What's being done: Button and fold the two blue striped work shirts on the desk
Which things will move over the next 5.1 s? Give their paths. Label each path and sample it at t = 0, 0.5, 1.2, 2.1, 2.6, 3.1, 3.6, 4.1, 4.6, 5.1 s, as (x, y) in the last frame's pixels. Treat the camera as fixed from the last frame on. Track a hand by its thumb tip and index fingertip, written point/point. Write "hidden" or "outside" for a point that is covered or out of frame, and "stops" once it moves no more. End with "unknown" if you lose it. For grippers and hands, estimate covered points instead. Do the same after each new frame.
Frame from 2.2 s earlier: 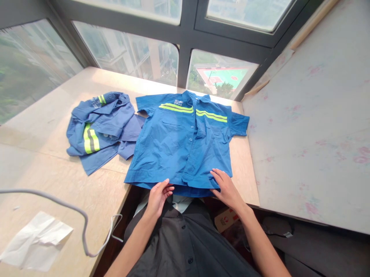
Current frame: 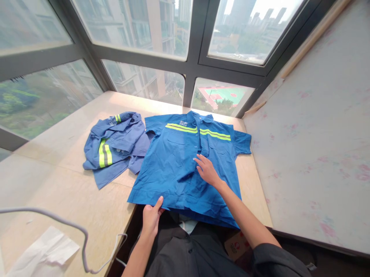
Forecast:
bright blue striped work shirt: (191, 164) (194, 157) (193, 159) (193, 158) (193, 157) (194, 158) stops
left hand: (165, 196)/(162, 195) (168, 181)/(165, 180) (151, 190)/(141, 189) (194, 171)/(190, 168) (191, 169)/(191, 172) (197, 174)/(197, 177) (195, 172)/(196, 173) (195, 172)/(197, 172) (196, 172)/(197, 172) (198, 171)/(197, 173)
right hand: (198, 166)/(193, 158) (197, 154)/(195, 148) (201, 166)/(192, 163) (203, 173)/(197, 172) (198, 166)/(197, 168) (201, 171)/(199, 173) (199, 171)/(200, 173) (202, 169)/(202, 170) (200, 173)/(198, 174) (201, 172)/(196, 171)

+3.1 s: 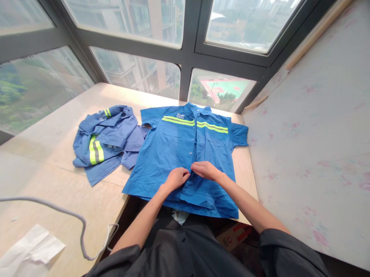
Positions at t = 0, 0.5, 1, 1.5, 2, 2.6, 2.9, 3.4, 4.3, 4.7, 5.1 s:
left hand: (189, 173)/(190, 177) (188, 172)/(189, 172) stops

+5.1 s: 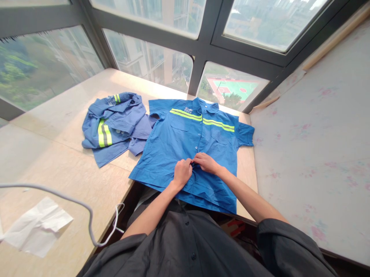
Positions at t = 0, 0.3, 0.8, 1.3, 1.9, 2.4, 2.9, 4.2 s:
left hand: (189, 165)/(192, 163) (189, 165)/(192, 163) (189, 165)/(192, 161) (191, 164)/(193, 164) (190, 163)/(192, 165) (188, 173)/(186, 170) (182, 183)/(181, 187) (173, 184)/(178, 183)
right hand: (198, 161)/(191, 163) (196, 161)/(192, 163) (196, 162)/(194, 163) (194, 164)/(194, 167) (194, 163)/(194, 166) (198, 179)/(200, 165) (203, 196)/(199, 194) (203, 198)/(198, 197)

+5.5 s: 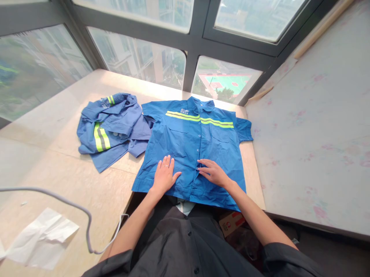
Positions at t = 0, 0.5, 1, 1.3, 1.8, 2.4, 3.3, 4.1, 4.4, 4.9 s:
left hand: (180, 171)/(174, 159) (195, 171)/(197, 167) (193, 168)/(196, 163) (194, 168)/(194, 162) (195, 169)/(188, 156) (151, 136)/(150, 139) (142, 143)/(138, 145) (193, 149)/(196, 146) (198, 150)/(199, 151) (198, 150)/(199, 150)
right hand: (200, 172)/(197, 171) (202, 172)/(198, 171) (202, 171)/(198, 170) (201, 170)/(199, 171) (200, 157)/(200, 158) (203, 153)/(198, 151) (204, 152)/(202, 154) (204, 149)/(202, 151) (202, 149)/(199, 150) (202, 150)/(197, 149)

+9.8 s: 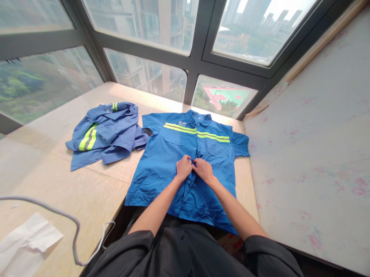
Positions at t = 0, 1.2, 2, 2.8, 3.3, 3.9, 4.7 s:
left hand: (189, 162)/(191, 159) (197, 181)/(193, 167) (191, 182)/(188, 169) (192, 182)/(188, 169) (193, 184)/(188, 169) (201, 183)/(194, 167) (195, 173)/(193, 167)
right hand: (193, 164)/(193, 164) (205, 170)/(208, 161) (206, 171)/(209, 163) (198, 157)/(200, 150) (199, 158)/(202, 151) (199, 159)/(202, 152) (200, 155)/(199, 150)

